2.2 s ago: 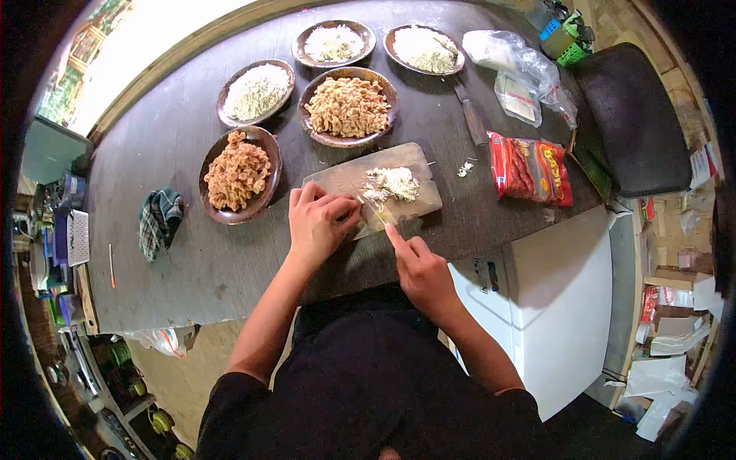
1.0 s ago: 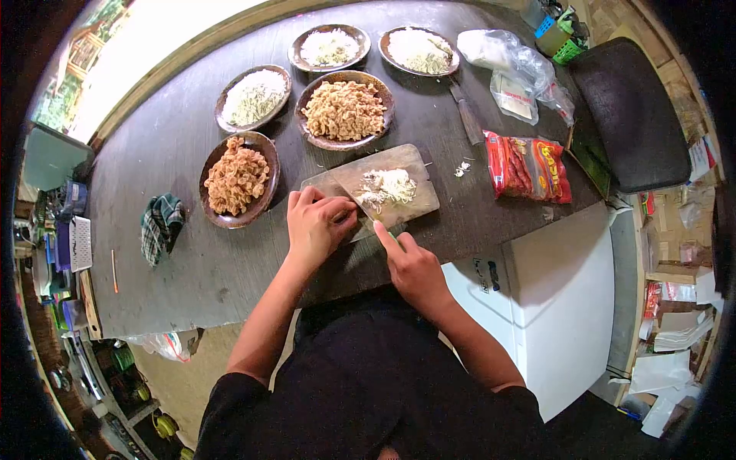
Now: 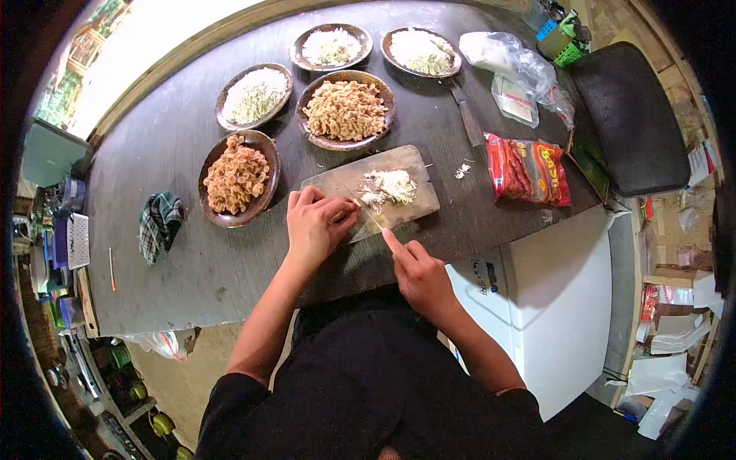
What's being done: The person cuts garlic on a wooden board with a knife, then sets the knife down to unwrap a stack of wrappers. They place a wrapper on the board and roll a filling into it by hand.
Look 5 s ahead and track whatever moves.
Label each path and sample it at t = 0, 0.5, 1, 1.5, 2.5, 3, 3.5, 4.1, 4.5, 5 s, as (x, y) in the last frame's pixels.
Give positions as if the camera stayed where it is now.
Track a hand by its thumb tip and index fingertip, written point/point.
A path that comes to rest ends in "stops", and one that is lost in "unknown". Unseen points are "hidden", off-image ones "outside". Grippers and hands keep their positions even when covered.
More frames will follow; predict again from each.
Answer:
small kitchen knife: (377, 223) (366, 212) (368, 218) (373, 223) (369, 219) (373, 225) (376, 214) (363, 213) (372, 224) (377, 215)
right hand: (396, 262)/(387, 227) (390, 254)/(376, 220) (391, 260)/(377, 224) (396, 261)/(383, 229) (391, 262)/(379, 226) (395, 264)/(384, 230) (395, 255)/(384, 220) (390, 254)/(375, 218) (395, 263)/(384, 231) (397, 254)/(385, 220)

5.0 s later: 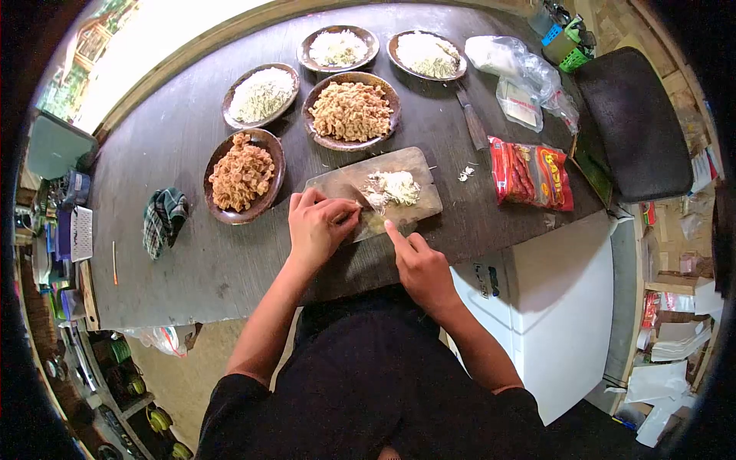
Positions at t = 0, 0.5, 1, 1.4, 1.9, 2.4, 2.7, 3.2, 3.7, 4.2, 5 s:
small kitchen knife: (381, 215) (368, 215) (373, 222) (368, 215) (371, 223) (391, 209) (402, 213) (394, 231) (398, 235) (383, 228) (388, 232)
right hand: (399, 255)/(388, 220) (393, 258)/(378, 222) (395, 260)/(384, 230) (393, 257)/(378, 221) (394, 262)/(383, 230) (405, 250)/(397, 218) (415, 253)/(411, 218) (415, 270)/(406, 239) (416, 274)/(411, 240) (393, 268)/(390, 237) (400, 272)/(398, 240)

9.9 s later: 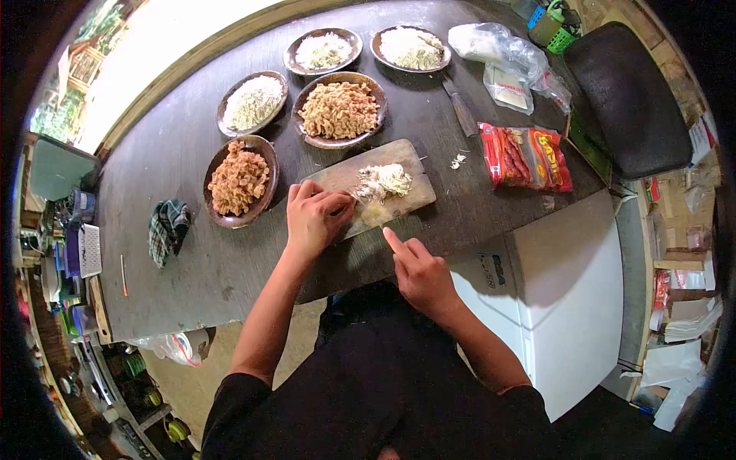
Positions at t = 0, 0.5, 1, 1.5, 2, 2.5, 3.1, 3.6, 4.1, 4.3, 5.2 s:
small kitchen knife: (377, 221) (370, 215) (371, 220) (377, 215) (366, 210) (372, 220) (371, 220) (366, 210) (367, 218) (364, 211) (366, 208)
right hand: (397, 260)/(387, 227) (391, 256)/(382, 221) (394, 261)/(382, 228) (396, 256)/(386, 221) (389, 250)/(378, 218) (394, 259)/(383, 226) (394, 257)/(384, 223) (388, 249)/(378, 217) (390, 258)/(379, 226) (386, 248)/(376, 218) (388, 247)/(377, 216)

